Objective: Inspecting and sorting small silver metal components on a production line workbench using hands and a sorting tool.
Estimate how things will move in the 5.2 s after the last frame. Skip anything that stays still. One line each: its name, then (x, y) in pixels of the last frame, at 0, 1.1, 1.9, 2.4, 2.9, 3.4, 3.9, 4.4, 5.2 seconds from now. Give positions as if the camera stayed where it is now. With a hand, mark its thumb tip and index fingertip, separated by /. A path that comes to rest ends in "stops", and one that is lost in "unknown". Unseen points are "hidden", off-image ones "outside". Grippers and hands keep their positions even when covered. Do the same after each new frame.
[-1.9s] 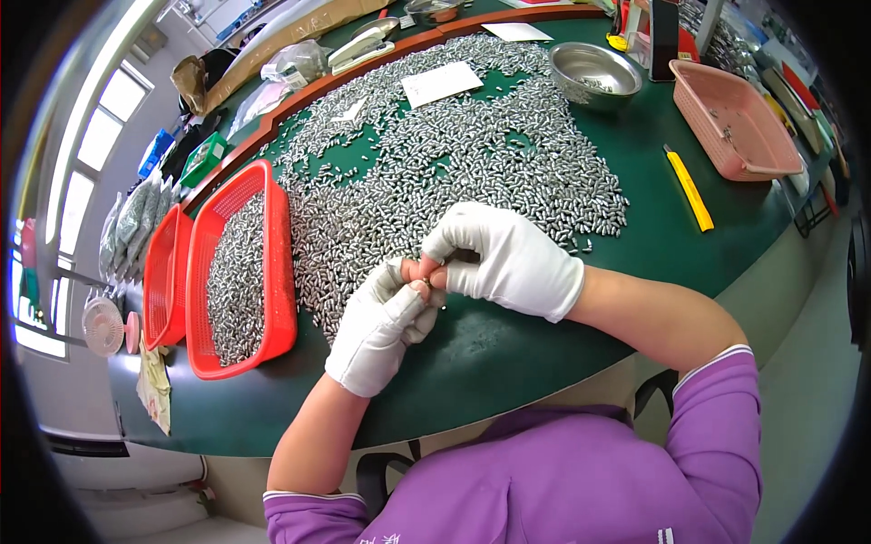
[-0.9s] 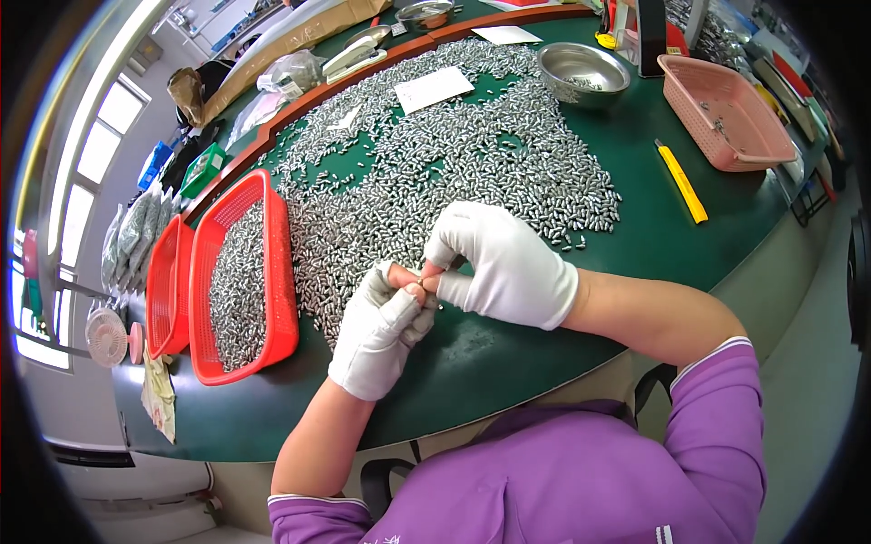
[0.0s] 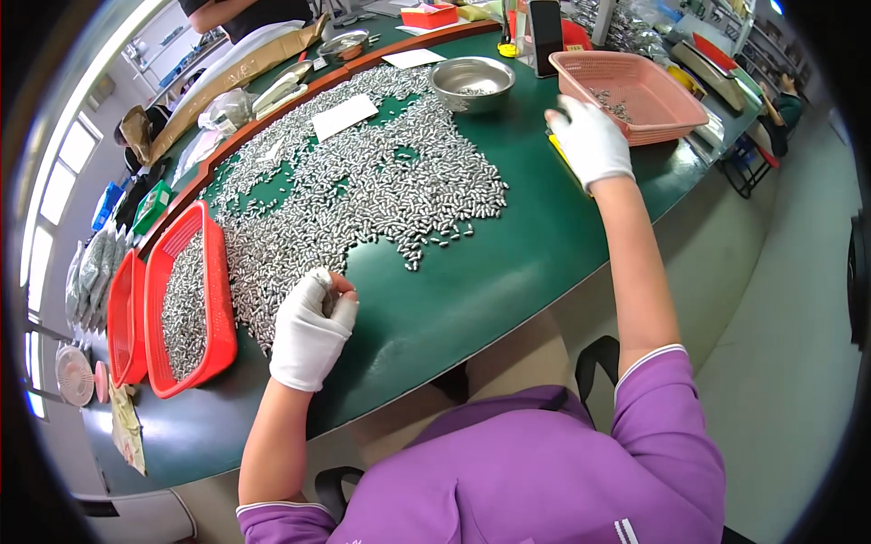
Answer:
yellow utility knife: (562, 154) (436, 347) (434, 349) (433, 349) (431, 350) (427, 349) (420, 346) (563, 151) (576, 158)
left hand: (348, 297)/(346, 296) (388, 346)/(387, 343) (395, 347)/(391, 348) (396, 348)/(390, 351) (394, 350)/(388, 347) (393, 352)/(388, 350) (388, 351)/(383, 350) stops
right hand: (549, 111)/(563, 107) (494, 377)/(447, 341) (492, 378)/(443, 342) (487, 377)/(441, 342) (489, 380)/(442, 342) (492, 378)/(437, 343) (486, 379)/(435, 345) (582, 204)/(568, 163) (460, 297)/(448, 273)

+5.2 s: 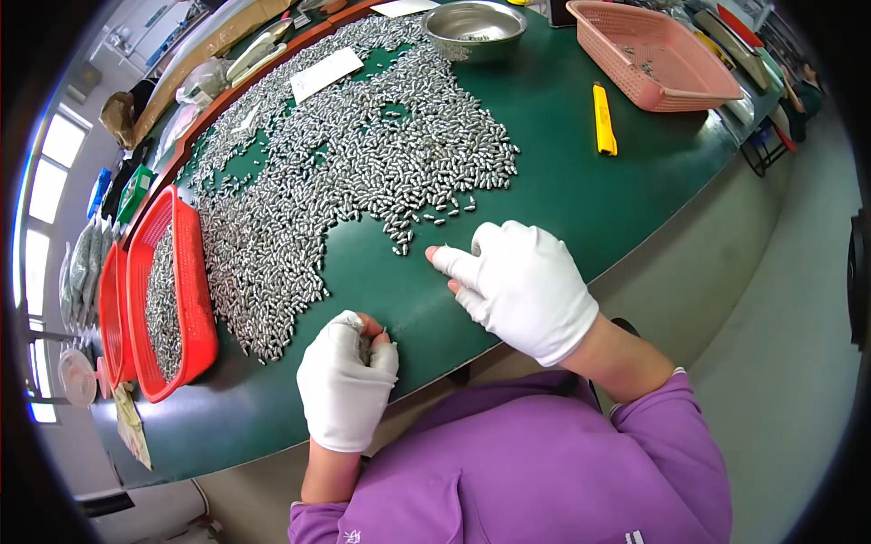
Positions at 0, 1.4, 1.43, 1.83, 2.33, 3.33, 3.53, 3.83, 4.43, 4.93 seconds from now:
small silver metal component: hidden hidden hidden hidden hidden hidden (256, 255) (271, 257) stops
left hand: (377, 339)/(373, 338) (377, 343)/(371, 343) (377, 344)/(372, 343) (375, 339)/(369, 340) (370, 340)/(365, 339) (244, 256)/(239, 257) (249, 255)/(244, 253) (265, 256)/(260, 253) (276, 255)/(267, 253) (272, 258)/(268, 253)
right hand: (461, 284)/(448, 255) (574, 218)/(555, 200) (574, 216)/(554, 199) (557, 209)/(538, 202) (695, 236)/(691, 239) (344, 212)/(335, 215) (356, 230)/(345, 234) (356, 226)/(340, 228) (363, 244)/(355, 246) (361, 251)/(347, 254)

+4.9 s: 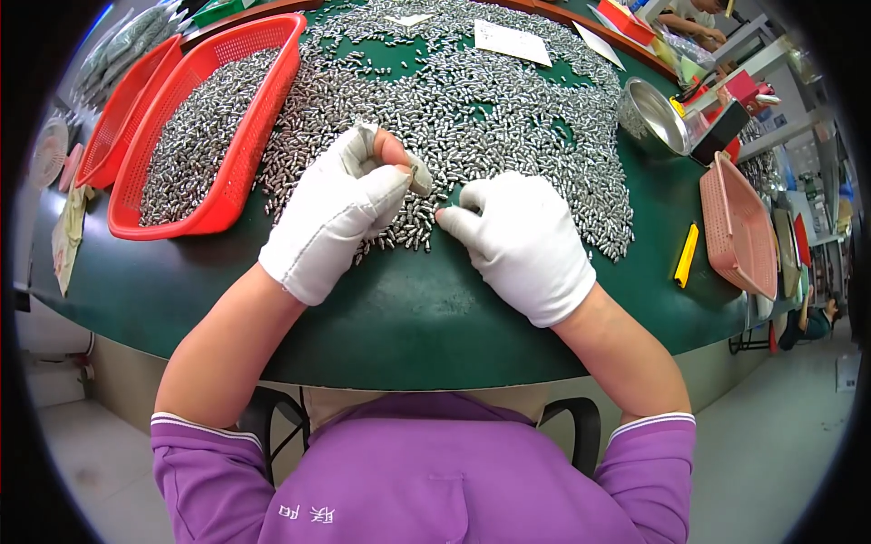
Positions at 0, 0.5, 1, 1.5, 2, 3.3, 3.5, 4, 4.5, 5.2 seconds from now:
left hand: (412, 176)/(399, 164) (406, 175)/(403, 164) (412, 170)/(401, 160) (407, 167)/(407, 159) (408, 166)/(410, 158) (400, 161)/(391, 156) (379, 165)/(378, 157) (377, 170)/(366, 158) (375, 170)/(361, 158) (347, 145)/(353, 123)
right hand: (473, 226)/(457, 220) (471, 230)/(451, 223) (471, 245)/(452, 232) (470, 235)/(449, 232) (476, 251)/(461, 238) (598, 263)/(577, 229) (660, 316)/(648, 281) (695, 372)/(694, 368) (715, 390)/(702, 372) (539, 408)/(543, 362)

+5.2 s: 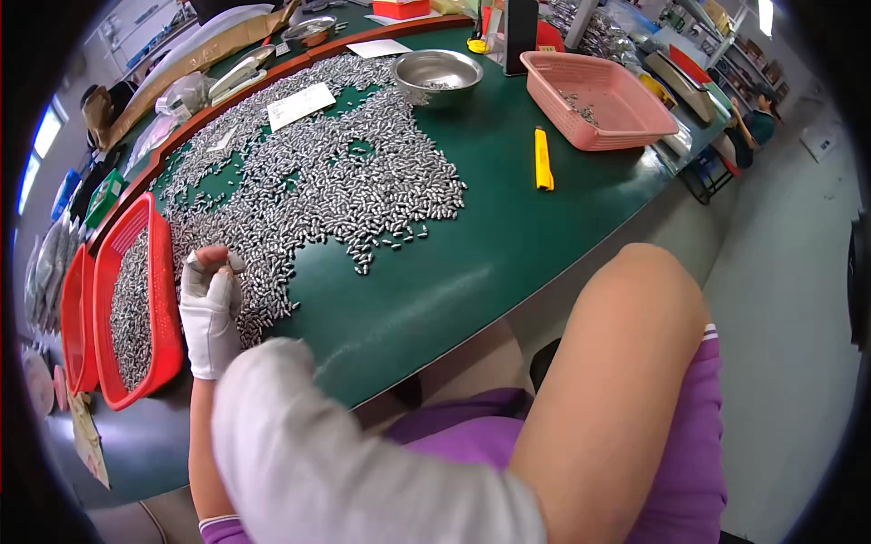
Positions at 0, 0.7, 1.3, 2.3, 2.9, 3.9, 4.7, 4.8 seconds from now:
left hand: (222, 266)/(217, 249) (238, 261)/(235, 247) (239, 256)/(233, 245) (256, 272)/(262, 261) (293, 278)/(300, 280) (273, 281)/(287, 261) (250, 264)/(304, 243) (247, 262)/(300, 242)
right hand: (388, 380)/(365, 344) (324, 406)/(302, 379) (344, 388)/(320, 365) (332, 241)/(332, 231) (303, 280)/(295, 268) (336, 234)/(335, 227) (320, 229)/(312, 220) (322, 228)/(311, 216)

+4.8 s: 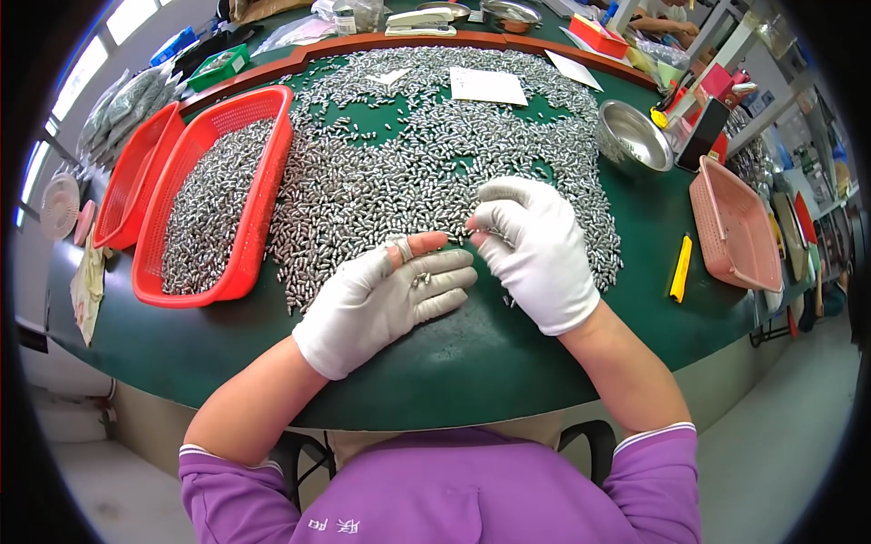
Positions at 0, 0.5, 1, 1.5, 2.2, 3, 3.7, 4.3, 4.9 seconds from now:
yellow utility knife: (680, 268) (680, 268) (680, 268) (680, 268) (680, 268) (680, 268) (680, 268) (665, 301) (638, 348)
small silver metal component: hidden hidden hidden hidden hidden hidden (417, 257) (431, 318) (443, 370)
handful of silver metal components: (421, 279) (425, 284) (441, 261) hidden hidden hidden hidden hidden hidden
left hand: (403, 242)/(454, 241) (400, 245)/(449, 236) (384, 232)/(442, 221) (406, 253)/(446, 227) (435, 271)/(430, 270) (407, 251)/(405, 253) (416, 257)/(413, 255) (388, 262)/(386, 256) (436, 372)/(433, 367)
right hand: (482, 238)/(481, 222) (442, 284)/(446, 269) (466, 245)/(466, 228) (456, 270)/(455, 255) (452, 275)/(453, 253) (489, 231)/(486, 221) (477, 246)/(474, 232) (649, 225)/(661, 213) (638, 373)/(643, 334)

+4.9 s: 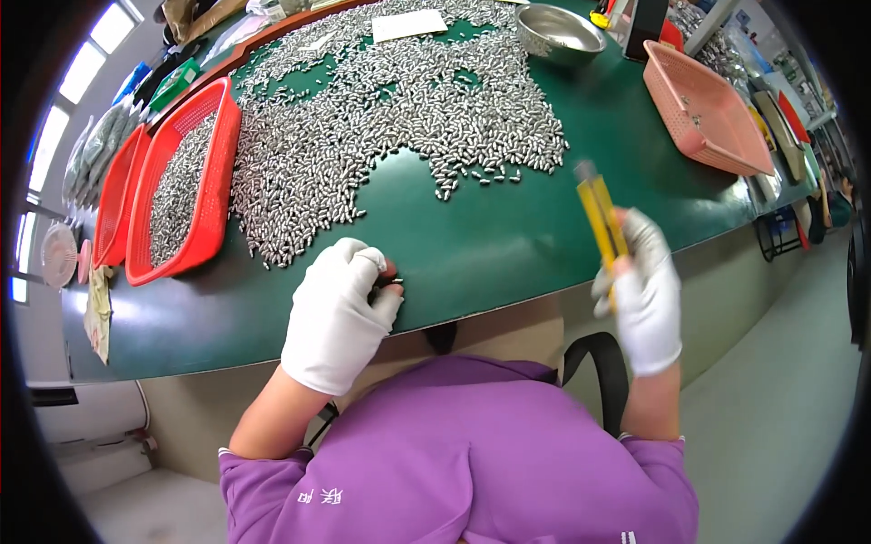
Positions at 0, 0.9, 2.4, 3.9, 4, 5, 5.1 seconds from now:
yellow utility knife: (603, 224) (426, 291) (639, 137) (589, 95) stops
left hand: (390, 285)/(383, 279) (381, 290)/(373, 285) (327, 178)/(329, 172) (348, 187)/(353, 186) (347, 187)/(352, 185) (317, 174)/(328, 167) (319, 174)/(330, 166)
right hand: (615, 257)/(611, 215) (469, 355)/(444, 303) (645, 173)/(644, 143) (366, 193)/(359, 172) (366, 193)/(357, 173) (404, 160)/(403, 153) (407, 159)/(407, 151)

